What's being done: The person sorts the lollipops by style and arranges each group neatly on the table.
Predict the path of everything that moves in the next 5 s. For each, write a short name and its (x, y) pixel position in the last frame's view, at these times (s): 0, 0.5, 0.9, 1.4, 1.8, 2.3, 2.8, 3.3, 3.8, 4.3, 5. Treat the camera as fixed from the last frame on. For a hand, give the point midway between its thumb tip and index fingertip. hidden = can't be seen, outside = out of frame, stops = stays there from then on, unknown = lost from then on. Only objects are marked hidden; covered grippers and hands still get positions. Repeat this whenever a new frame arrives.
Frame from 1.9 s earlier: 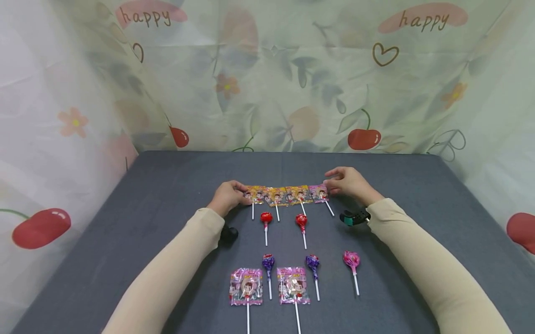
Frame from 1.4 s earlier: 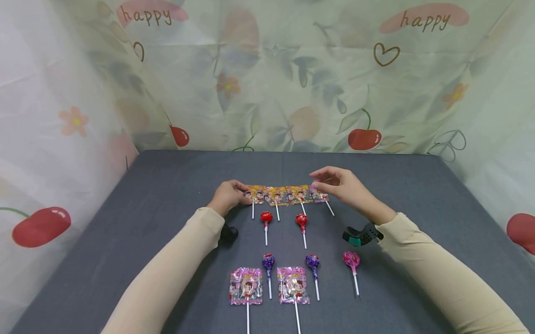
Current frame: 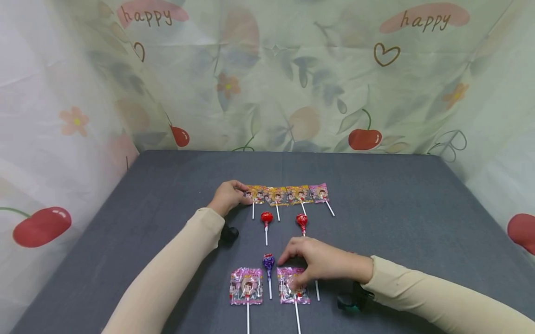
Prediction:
flat lollipop in pink wrapper: (293, 286) (292, 286) (292, 285) (290, 277) (289, 264) (304, 223) (332, 188) (341, 182) (341, 190) stops
right hand: (283, 273) (285, 278) (286, 279) (284, 269) (280, 254) (299, 214) (325, 181) (335, 175) (336, 181) (334, 185) (337, 185)

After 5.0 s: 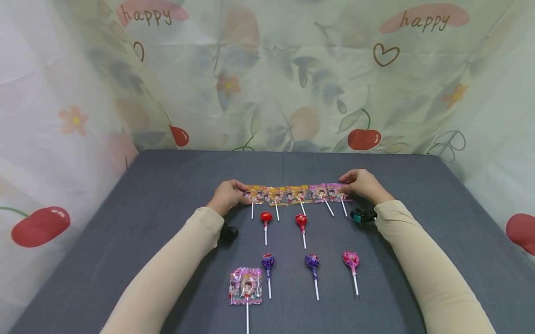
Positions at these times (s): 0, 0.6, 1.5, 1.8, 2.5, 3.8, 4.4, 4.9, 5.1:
flat lollipop in pink wrapper: (246, 287) (246, 287) (246, 287) (246, 287) (246, 287) (242, 284) (243, 267) (266, 228) (280, 209)
right hand: (337, 185) (337, 184) (309, 173) (285, 192) (249, 258) (247, 272) (250, 257) (269, 220) (285, 201)

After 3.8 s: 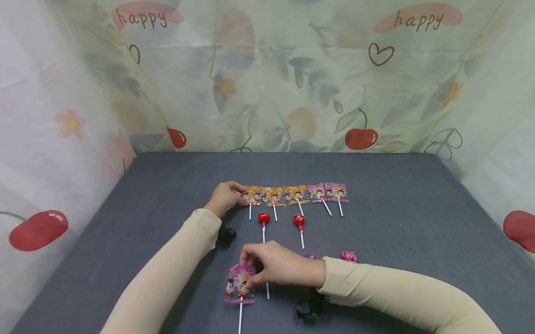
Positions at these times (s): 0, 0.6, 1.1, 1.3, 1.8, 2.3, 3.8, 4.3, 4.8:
flat lollipop in pink wrapper: (241, 285) (241, 268) (264, 229) (278, 209) (317, 181) (343, 178) (361, 192) stops
right hand: (245, 273) (248, 258) (266, 221) (282, 201) (318, 169) (345, 164) (360, 184) stops

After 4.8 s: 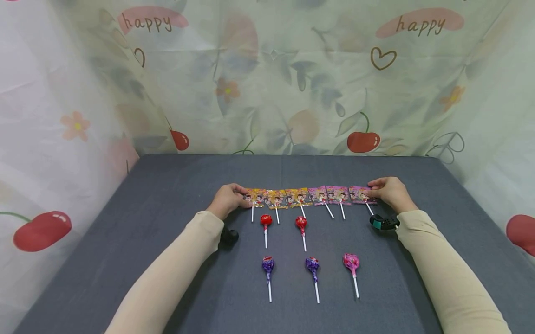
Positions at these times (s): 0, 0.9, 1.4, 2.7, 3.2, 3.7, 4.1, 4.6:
round red lollipop: (266, 224) (266, 224) (266, 223) (264, 227) (268, 233) (275, 236) stops
left hand: (250, 198) (259, 198) (267, 215) (267, 223) (270, 228) (276, 231) stops

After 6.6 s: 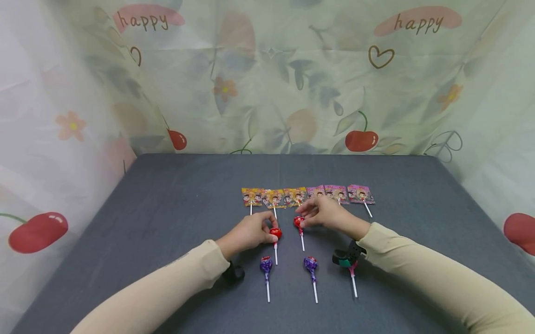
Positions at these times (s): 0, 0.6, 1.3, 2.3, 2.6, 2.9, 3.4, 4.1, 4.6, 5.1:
round red lollipop: (299, 225) (299, 225) (288, 233) stops
round purple lollipop: (311, 267) (311, 267) (311, 267) (311, 267) (311, 267) (311, 267) (311, 267) (311, 267) (311, 267) (307, 245)
right hand: (298, 217) (297, 219) (286, 227) (286, 229) (286, 229) (286, 228) (296, 227) (302, 256) (305, 262) (302, 239)

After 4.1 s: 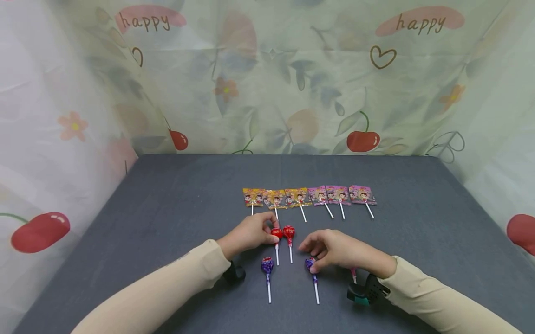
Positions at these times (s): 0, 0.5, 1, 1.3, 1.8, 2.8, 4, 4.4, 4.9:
round purple lollipop: (312, 267) (312, 268) (309, 246) (307, 229) (302, 232) stops
right hand: (304, 257) (306, 263) (303, 240) (302, 224) (298, 226) (296, 229) (279, 234) (269, 256) (266, 260)

